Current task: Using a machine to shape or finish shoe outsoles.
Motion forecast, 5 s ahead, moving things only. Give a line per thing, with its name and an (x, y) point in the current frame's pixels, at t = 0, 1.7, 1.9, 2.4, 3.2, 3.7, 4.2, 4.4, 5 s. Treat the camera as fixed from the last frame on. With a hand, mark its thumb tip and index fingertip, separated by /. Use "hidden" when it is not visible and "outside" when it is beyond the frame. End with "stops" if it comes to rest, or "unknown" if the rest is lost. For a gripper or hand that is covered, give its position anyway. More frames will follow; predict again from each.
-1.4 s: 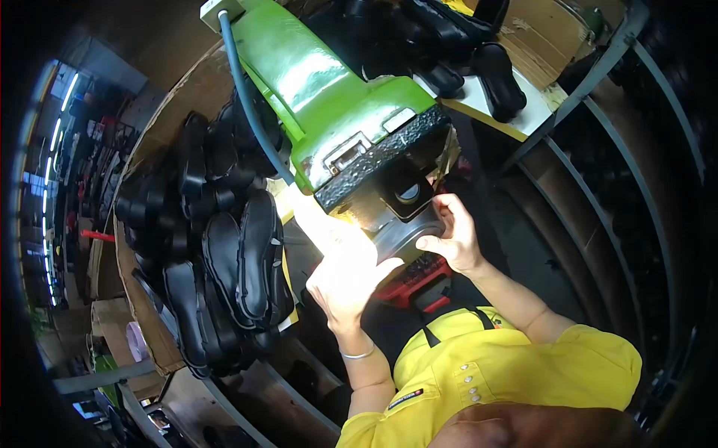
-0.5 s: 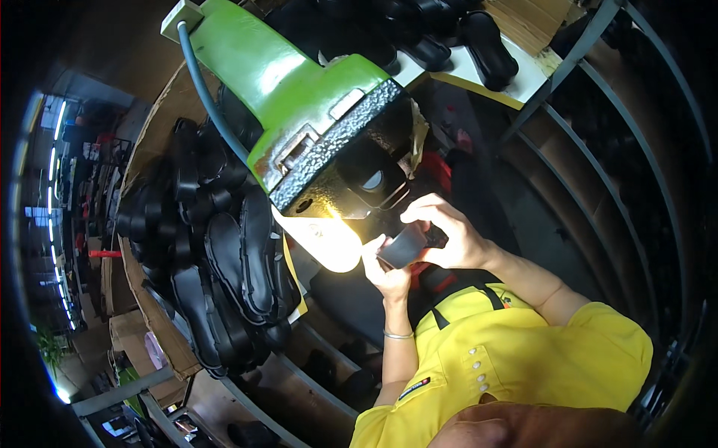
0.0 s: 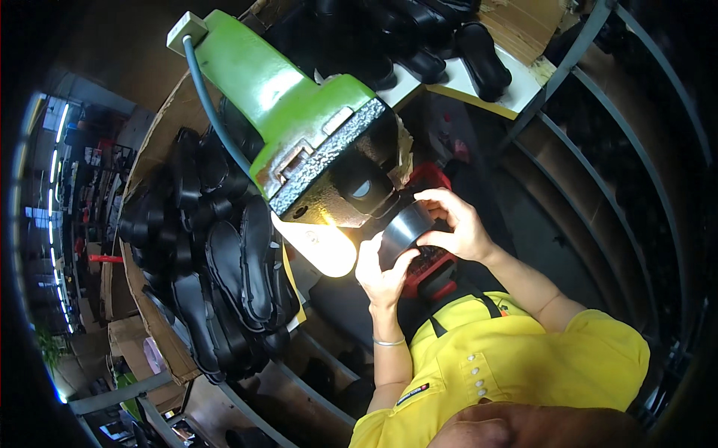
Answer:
black rubber shoe outsole: (404, 232) (431, 230) (433, 226) (434, 223) (429, 227) (408, 254) (422, 248) (424, 244) (502, 126)
left hand: (417, 250)/(386, 234) (416, 232)/(410, 218) (423, 231)/(416, 217) (427, 228)/(418, 211) (424, 238)/(413, 223) (405, 235)/(410, 221) (423, 235)/(433, 223) (425, 232)/(436, 224) (490, 153)/(481, 133)
right hand: (419, 243)/(418, 201) (485, 265)/(463, 227) (488, 265)/(469, 226) (484, 259)/(476, 228) (483, 258)/(487, 255) (488, 243)/(493, 241) (482, 244)/(484, 242) (480, 246)/(480, 242) (536, 181)/(545, 155)

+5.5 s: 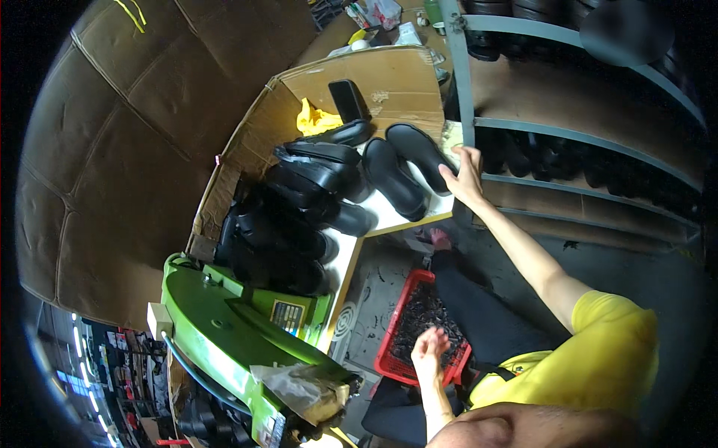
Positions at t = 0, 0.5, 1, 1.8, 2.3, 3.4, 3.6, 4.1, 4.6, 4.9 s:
black rubber shoe outsole: (340, 136) (329, 138) (345, 209) (413, 370) (405, 358) (388, 359) (386, 360) (388, 373) (375, 397) (377, 406)
left hand: (433, 335)/(434, 328) (427, 357)/(425, 352) (444, 345)/(420, 338) (403, 371)/(390, 384) (402, 382)/(377, 383) (394, 394)/(367, 388) (398, 389)/(369, 384) (381, 404)/(354, 390) (351, 424)/(343, 413) (355, 435)/(344, 425)
right hand: (444, 166)/(455, 149) (360, 137)/(358, 135) (422, 203)/(414, 194) (458, 374)/(446, 368) (445, 296)/(439, 273) (391, 288)/(377, 255) (394, 286)/(378, 254) (389, 302)/(376, 270) (403, 341)/(397, 316) (396, 353)/(389, 327)

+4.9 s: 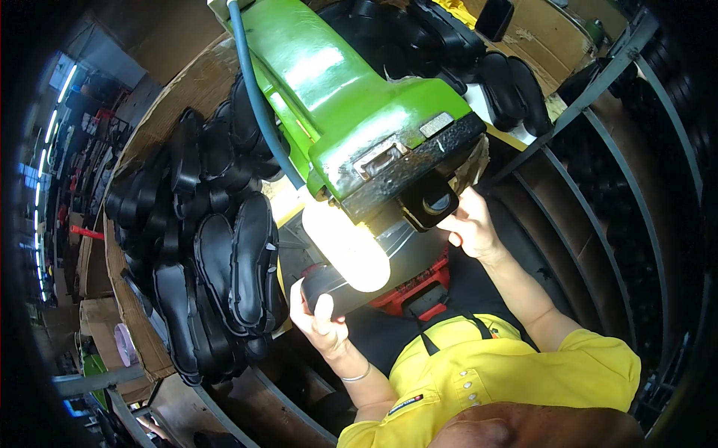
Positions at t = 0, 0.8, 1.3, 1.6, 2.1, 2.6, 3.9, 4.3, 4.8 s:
black rubber shoe outsole: (390, 264) (407, 241) (402, 253) (411, 238) (398, 247) (392, 253) (422, 232) (446, 202) (416, 240)
left hand: (325, 295)/(312, 276) (372, 276)/(338, 255) (378, 289)/(348, 267) (395, 261)/(361, 253) (389, 260)/(365, 255) (382, 260)/(363, 268) (370, 261)/(351, 256) (391, 246)/(366, 242) (373, 270)/(346, 262)
right hand: (435, 219)/(438, 191) (455, 190)/(455, 169) (430, 221)/(433, 196) (437, 208)/(442, 191) (407, 240)/(413, 217) (396, 253)/(403, 227) (466, 211)/(467, 182) (480, 198)/(484, 161) (440, 229)/(448, 184)

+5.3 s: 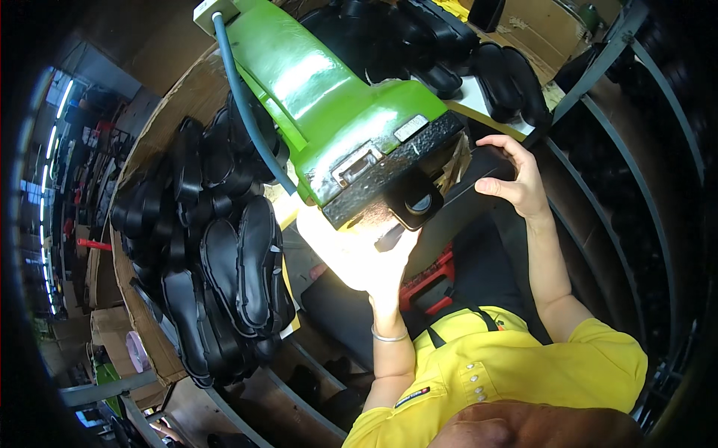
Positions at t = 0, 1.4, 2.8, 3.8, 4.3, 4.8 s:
black rubber shoe outsole: (449, 207) (398, 251) (406, 243) (408, 241) (490, 230) (501, 72)
left hand: (402, 224)/(379, 228) (355, 266)/(346, 255) (396, 254)/(364, 254) (421, 256)/(390, 244) (431, 266)/(410, 242) (442, 209)/(445, 210)
right hand: (478, 188)/(481, 146) (418, 252)/(427, 197) (418, 257)/(434, 211) (417, 255)/(425, 220) (489, 253)/(496, 208) (501, 115)/(507, 98)

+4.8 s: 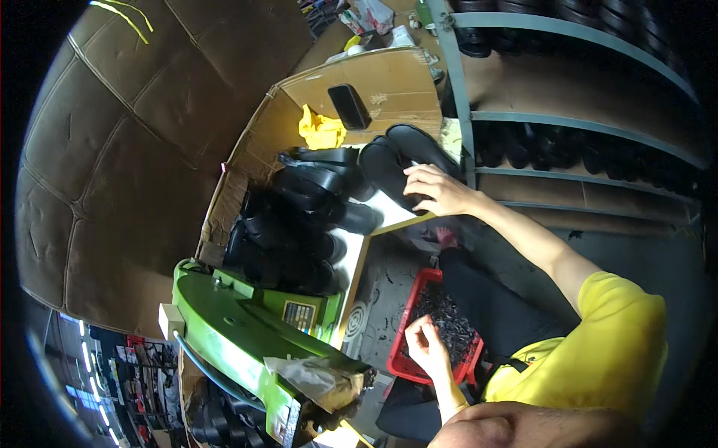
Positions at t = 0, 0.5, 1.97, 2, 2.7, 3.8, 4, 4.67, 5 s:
black rubber shoe outsole: (328, 156) (328, 156) (328, 145) (330, 143) (434, 360) (422, 330) (415, 337) (417, 334) (419, 318)
left hand: (424, 323)/(427, 320) (432, 289)/(435, 288) (445, 268)/(435, 263) (454, 279)/(446, 273) (455, 359)/(413, 360) (419, 372)/(395, 376) (413, 384)/(386, 386) (409, 381)/(382, 378) (425, 361)/(394, 359)
right hand: (418, 209)/(410, 193) (407, 211)/(412, 197) (352, 153)/(348, 150) (353, 149)/(350, 147) (438, 352)/(427, 346) (442, 278)/(429, 250) (421, 291)/(404, 261) (410, 280)/(395, 245) (406, 259)/(395, 231)

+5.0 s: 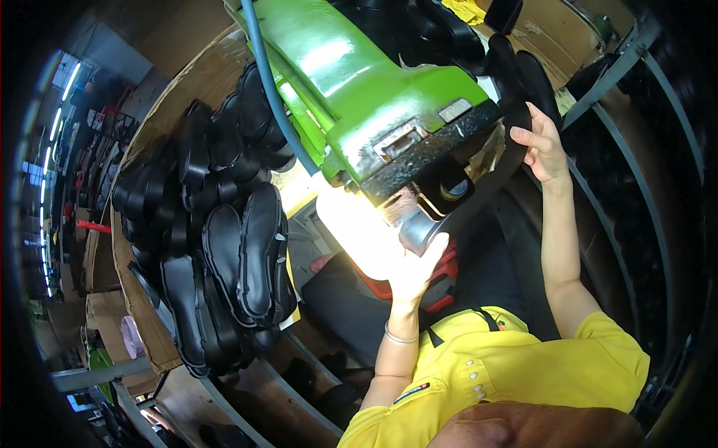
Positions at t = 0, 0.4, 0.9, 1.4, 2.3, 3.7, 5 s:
black rubber shoe outsole: (477, 190) (470, 197) (451, 223) (412, 243) (414, 241) (427, 238) (445, 244)
left hand: (437, 240)/(409, 218) (423, 250)/(394, 226) (394, 262)/(363, 229) (349, 280)/(333, 258) (384, 259)/(357, 257) (388, 234)/(405, 212) (428, 240)/(416, 231)
right hand: (511, 131)/(510, 107) (503, 140)/(499, 108) (494, 164)/(492, 132) (460, 209)/(465, 183) (441, 213)/(446, 192) (448, 204)/(450, 188) (468, 274)/(453, 253)

